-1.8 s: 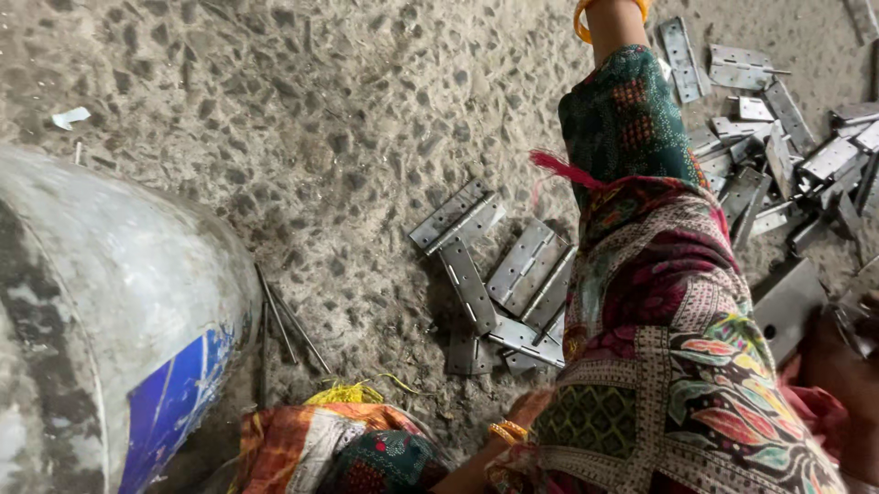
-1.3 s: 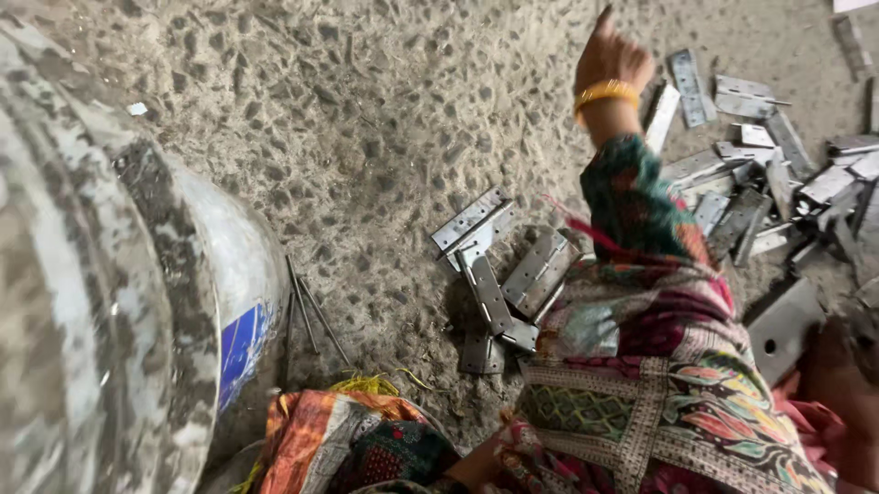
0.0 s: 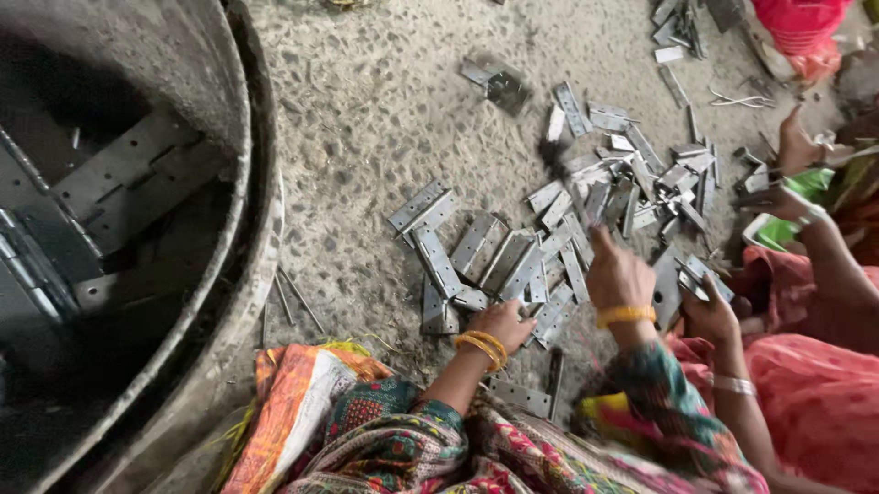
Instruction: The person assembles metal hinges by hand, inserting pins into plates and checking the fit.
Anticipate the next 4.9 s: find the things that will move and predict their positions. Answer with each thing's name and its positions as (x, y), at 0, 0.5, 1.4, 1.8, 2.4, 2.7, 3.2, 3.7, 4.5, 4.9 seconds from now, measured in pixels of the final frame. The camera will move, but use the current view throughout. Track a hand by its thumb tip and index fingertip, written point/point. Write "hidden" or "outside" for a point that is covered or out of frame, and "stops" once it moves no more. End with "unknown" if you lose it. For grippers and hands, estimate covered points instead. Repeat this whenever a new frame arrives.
wire rod tool with black magnet lump: (563, 178) (526, 137) (565, 190) (589, 195) (576, 140) (612, 169) (564, 146) (488, 249) (484, 284) (436, 218)
steel hinge: (507, 92) (497, 162) (497, 162) (497, 162) (497, 162) (497, 162) (497, 162) (449, 217) (440, 233) hidden
steel hinge: (481, 75) (471, 85) (485, 153) (485, 153) (485, 153) (485, 153) (485, 153) (485, 153) hidden hidden
steel hinge: (571, 110) (571, 110) (571, 110) (571, 110) (558, 115) (585, 150) stops
left hand: (535, 320)/(518, 309) (518, 324)/(501, 313) (516, 321)/(500, 312) (515, 316)/(499, 310) (507, 322)/(494, 315) (507, 322)/(490, 316) (515, 320)/(501, 310) (515, 329)/(499, 313) (491, 348)/(473, 328) (469, 351)/(452, 336)
right hand: (625, 287)/(620, 270) (681, 288)/(678, 267) (638, 283)/(615, 283) (655, 308)/(646, 294) (669, 229)/(665, 216) (655, 235)/(643, 225) (605, 209)/(588, 181) (552, 328)/(542, 294) (539, 410)/(531, 370) (513, 343)/(489, 303)

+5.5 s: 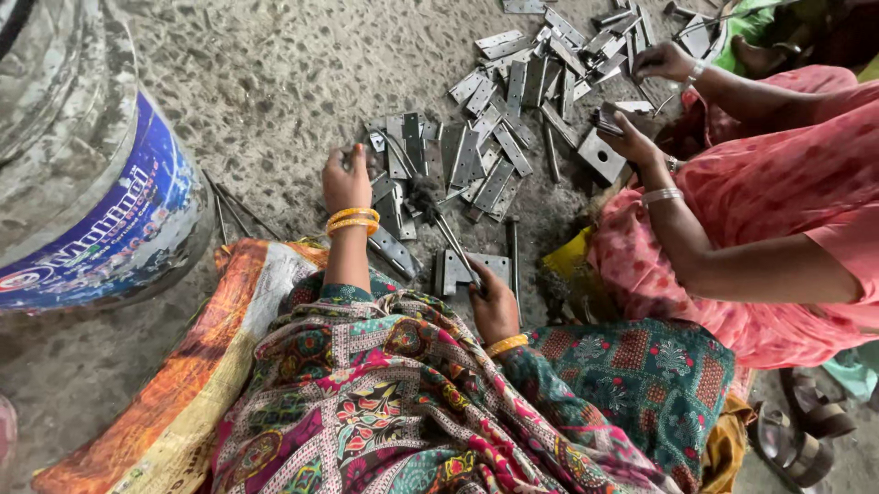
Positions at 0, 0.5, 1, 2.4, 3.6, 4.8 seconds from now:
wire rod tool with black magnet lump: (433, 213) (338, 158) (260, 179) stops
notched steel block: (471, 270) (471, 270) (471, 270) (458, 305) (425, 283) hidden
left hand: (360, 148)/(356, 158) (365, 179)/(354, 188) (393, 221)/(360, 199) (436, 285)/(419, 273) (336, 247)/(317, 244) (451, 272)/(444, 263)
right hand: (470, 288)/(471, 258) (464, 283)/(465, 242) (561, 314)/(557, 294) (495, 323)/(484, 307) (462, 279)/(450, 270) (439, 303)/(472, 255)

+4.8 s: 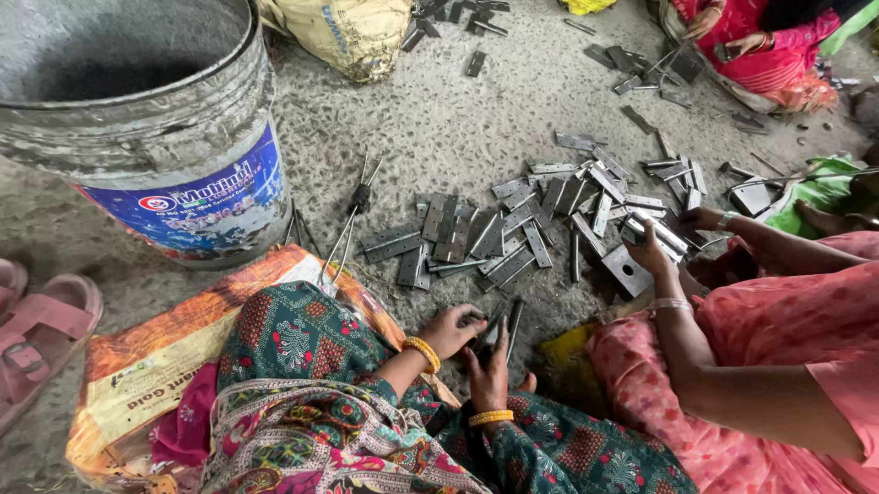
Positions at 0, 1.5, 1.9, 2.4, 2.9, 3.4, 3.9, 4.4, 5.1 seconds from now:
stack of steel hinges: (483, 333) (456, 331) (457, 330) (457, 330) (455, 328) (443, 314) (444, 324) (451, 319) (458, 318)
left hand: (483, 327)/(479, 320) (436, 295)/(429, 288) (433, 285)/(413, 265) (422, 274)/(405, 247) (406, 275)/(405, 278) (413, 308)/(413, 313) (424, 315)/(406, 297) (445, 324)/(425, 306) (456, 311)/(448, 288)
right hand: (464, 349)/(506, 316) (465, 363)/(478, 335) (463, 359)/(475, 336) (465, 358)/(478, 335) (462, 353)/(477, 332) (478, 332)/(473, 323) (459, 343)/(468, 332) (459, 342)/(468, 329) (468, 337)/(472, 326)

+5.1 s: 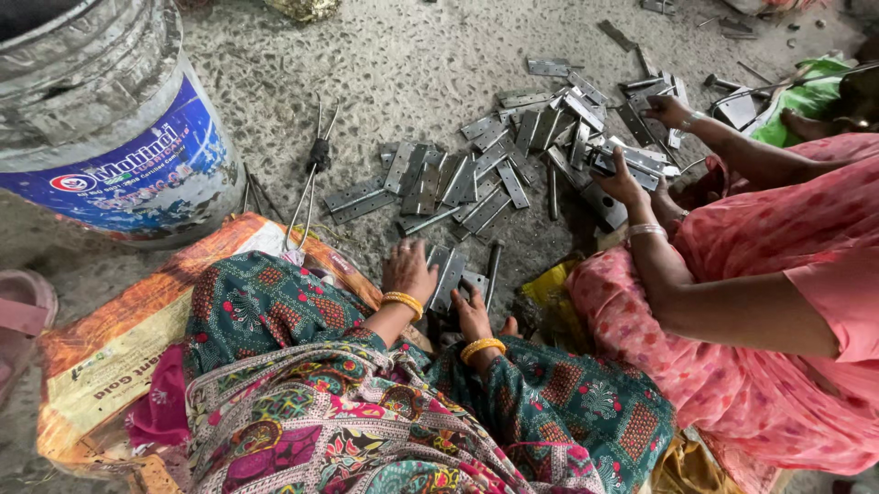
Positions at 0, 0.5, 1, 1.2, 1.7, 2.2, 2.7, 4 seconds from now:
stack of steel hinges: (442, 276) (440, 280) (445, 283) (446, 283) (449, 282) (449, 269) (450, 279) (236, 117)
left hand: (439, 269)/(427, 246) (416, 273)/(409, 259) (434, 283)/(417, 257) (436, 284)/(414, 257) (437, 283)/(412, 265) (439, 278)/(438, 258) (438, 284)/(443, 265) (228, 90)/(235, 85)
right hand: (455, 293)/(458, 281) (456, 293)/(457, 287) (456, 292)/(460, 285) (455, 294)/(460, 287) (451, 293)/(452, 290) (458, 288)/(466, 269) (458, 291)/(461, 265) (574, 190)/(569, 176)

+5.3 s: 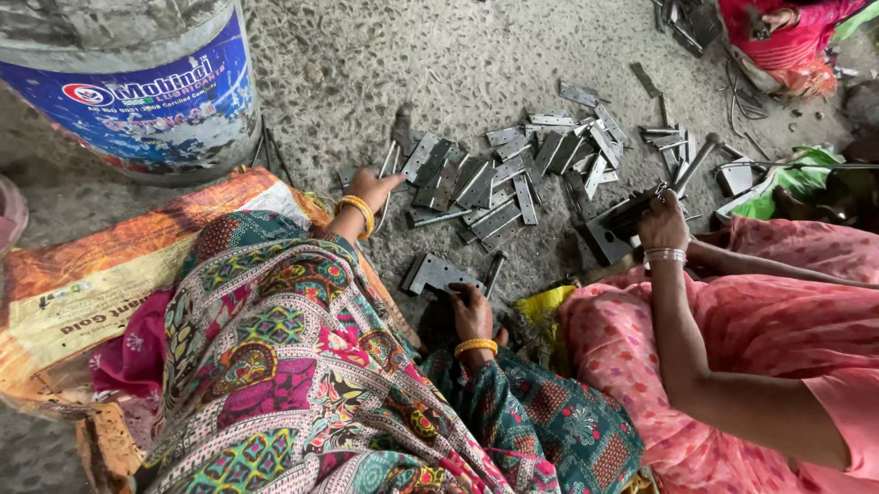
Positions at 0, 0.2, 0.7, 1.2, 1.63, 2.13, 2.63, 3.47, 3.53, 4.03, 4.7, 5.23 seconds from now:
wire rod tool with black magnet lump: (397, 151) (412, 169) (417, 217) (481, 237) (519, 205) (520, 136) (497, 198) (497, 187) (492, 178) (380, 208) stops
small bunch of steel hinges: hidden hidden hidden hidden hidden hidden hidden hidden hidden hidden (443, 208) (472, 254)
left hand: (400, 181)/(380, 192) (392, 214)/(378, 199) (408, 266)/(394, 246) (465, 264)/(455, 259) (463, 219)/(454, 228) (470, 215)/(463, 220) (470, 224)/(465, 231) (450, 213)/(444, 216) (450, 208)/(442, 208) (445, 193)/(428, 180) (448, 201)/(439, 193) (476, 234)/(468, 245)
right hand: (639, 211)/(645, 217) (643, 215)/(647, 224) (636, 214)/(641, 219) (669, 169)/(671, 177) (668, 181)/(683, 194) (649, 196)/(681, 203) (602, 244)/(609, 242) (584, 218)/(568, 202) (603, 214)/(585, 197) (603, 215)/(608, 211) (669, 174)/(656, 158) (622, 175)/(609, 166)

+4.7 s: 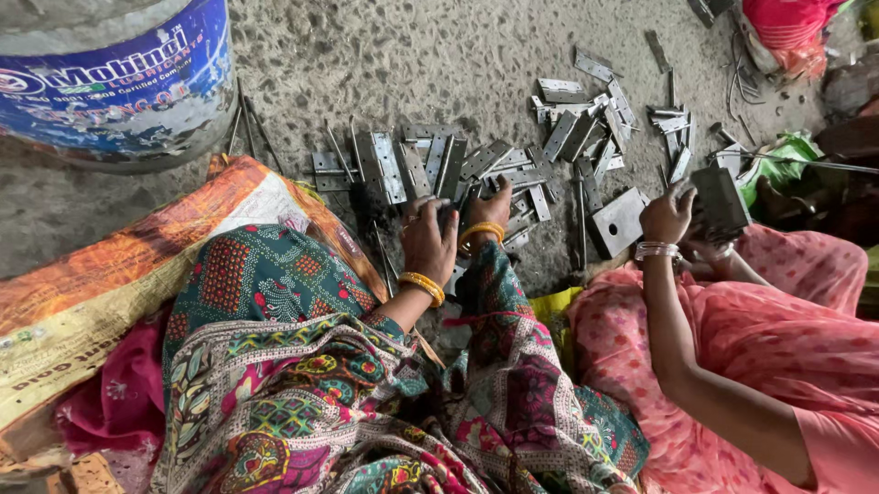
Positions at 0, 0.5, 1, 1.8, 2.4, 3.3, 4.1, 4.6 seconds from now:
long steel bolt: (503, 314) (503, 314) (537, 293) (528, 297) (651, 330) (564, 333) (690, 398) (591, 349)
small bunch of steel hinges: (448, 220) (475, 259) (473, 232) (478, 277) (477, 271) (475, 280) (481, 278) (479, 272)
left hand: (455, 212)/(444, 200) (484, 244)/(472, 249) (483, 234)/(476, 222) (478, 282)/(477, 264) (467, 280)/(470, 258) (464, 282)/(475, 270) (470, 282)/(473, 268) (466, 279)/(472, 259)
right hand: (705, 178)/(695, 159) (653, 176)/(641, 166) (506, 307)/(528, 275) (493, 308)/(523, 274) (555, 306)/(591, 289) (508, 334)/(521, 299) (570, 370)/(598, 350) (517, 338)/(540, 313)

